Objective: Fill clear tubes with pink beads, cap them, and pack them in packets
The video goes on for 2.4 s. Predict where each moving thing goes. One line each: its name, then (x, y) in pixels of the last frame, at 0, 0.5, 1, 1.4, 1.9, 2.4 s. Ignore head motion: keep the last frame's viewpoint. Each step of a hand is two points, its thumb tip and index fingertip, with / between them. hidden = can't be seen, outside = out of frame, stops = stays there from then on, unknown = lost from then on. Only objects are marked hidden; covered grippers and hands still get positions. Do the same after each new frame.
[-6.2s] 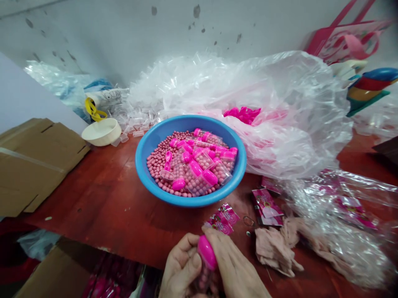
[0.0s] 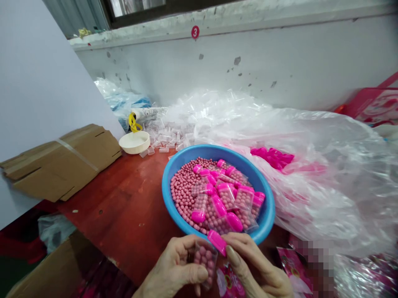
clear tube of pink beads: (204, 262) (193, 263) (193, 260) (171, 243) (165, 232) (177, 233)
pink flip-top cap: hidden hidden (214, 240) (178, 200) (183, 190) (194, 213)
left hand: (215, 275)/(219, 256) (200, 271)/(205, 254) (196, 264)/(199, 259) (174, 240)/(177, 237) (168, 229)/(172, 226) (182, 235)/(184, 228)

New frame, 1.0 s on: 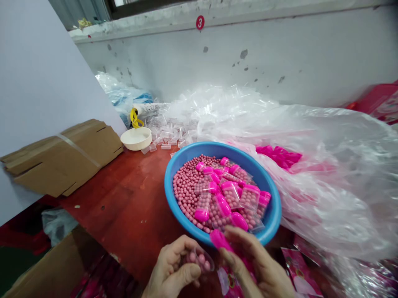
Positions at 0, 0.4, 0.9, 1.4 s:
clear tube of pink beads: (198, 261) (175, 242) (169, 231) (181, 233)
pink flip-top cap: (220, 241) (182, 198) (186, 188) (199, 213)
left hand: (201, 265)/(204, 260) (178, 240)/(181, 236) (172, 228)/(175, 225) (186, 234)/(188, 228)
right hand: (226, 242)/(224, 222) (182, 200)/(188, 204) (181, 197)/(184, 205) (177, 219)/(178, 230)

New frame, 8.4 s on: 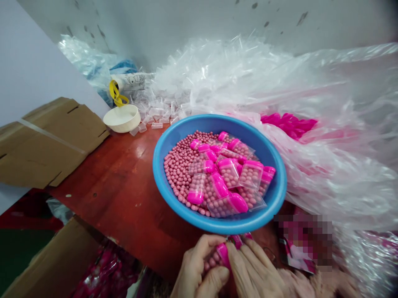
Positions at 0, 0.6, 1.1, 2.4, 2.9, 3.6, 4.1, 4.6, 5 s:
clear tube of pink beads: (213, 261) (218, 270) (221, 268) (223, 268) (233, 279) (225, 269) (216, 274) (209, 271) (207, 260)
pink flip-top cap: (224, 255) (226, 265) (232, 261) (236, 258) (245, 269) (236, 260) (225, 265) (212, 257) (218, 252)
left hand: (228, 270)/(228, 249) (232, 280)/(230, 259) (238, 276)/(235, 276) (233, 270)/(237, 272) (245, 292)/(249, 289) (237, 274)/(230, 239) (226, 286)/(226, 255) (221, 260)/(217, 262) (223, 270)/(224, 256)
right hand: (239, 267)/(224, 250) (242, 265)/(220, 250) (237, 267)/(220, 244) (260, 264)/(254, 246) (237, 284)/(232, 249) (221, 272)/(220, 245) (216, 283)/(215, 252) (213, 278)/(210, 239) (216, 275)/(217, 231)

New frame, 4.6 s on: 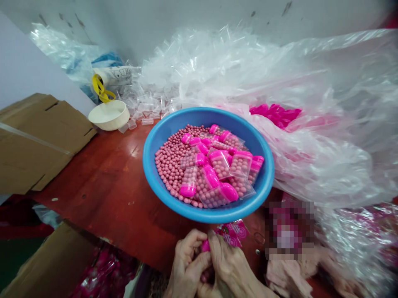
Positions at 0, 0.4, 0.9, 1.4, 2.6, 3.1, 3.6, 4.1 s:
clear tube of pink beads: (204, 260) (202, 250) (205, 260) (195, 245) hidden hidden hidden (191, 266)
pink flip-top cap: (206, 247) (212, 241) (214, 253) (203, 237) hidden hidden (172, 258) (200, 251)
left hand: (214, 248)/(211, 250) (217, 257)/(218, 244) (212, 268)/(212, 254) (206, 244)/(209, 249) (180, 227)/(186, 228) (177, 231)/(186, 223) (177, 220)/(186, 236) (196, 269)/(202, 242)
right hand: (208, 266)/(204, 230) (211, 263)/(211, 222) (216, 275)/(214, 256) (202, 248)/(203, 241) (160, 265)/(162, 254) unknown

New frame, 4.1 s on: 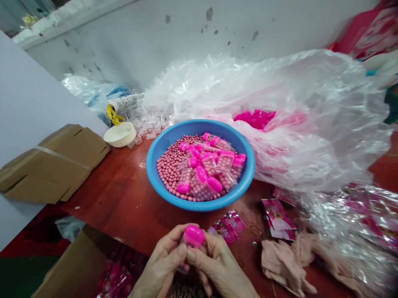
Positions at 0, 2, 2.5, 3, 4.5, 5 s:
clear tube of pink beads: (188, 251) (187, 152) (183, 154) (179, 156) stops
pink flip-top cap: (194, 236) (196, 151) (192, 152) (187, 153) stops
beige cloth rag: (286, 262) (286, 262) (286, 262) (304, 260) hidden hidden
left hand: (187, 242)/(194, 226) (199, 155)/(200, 147) (194, 143)/(193, 136) (250, 251)/(261, 263) unknown

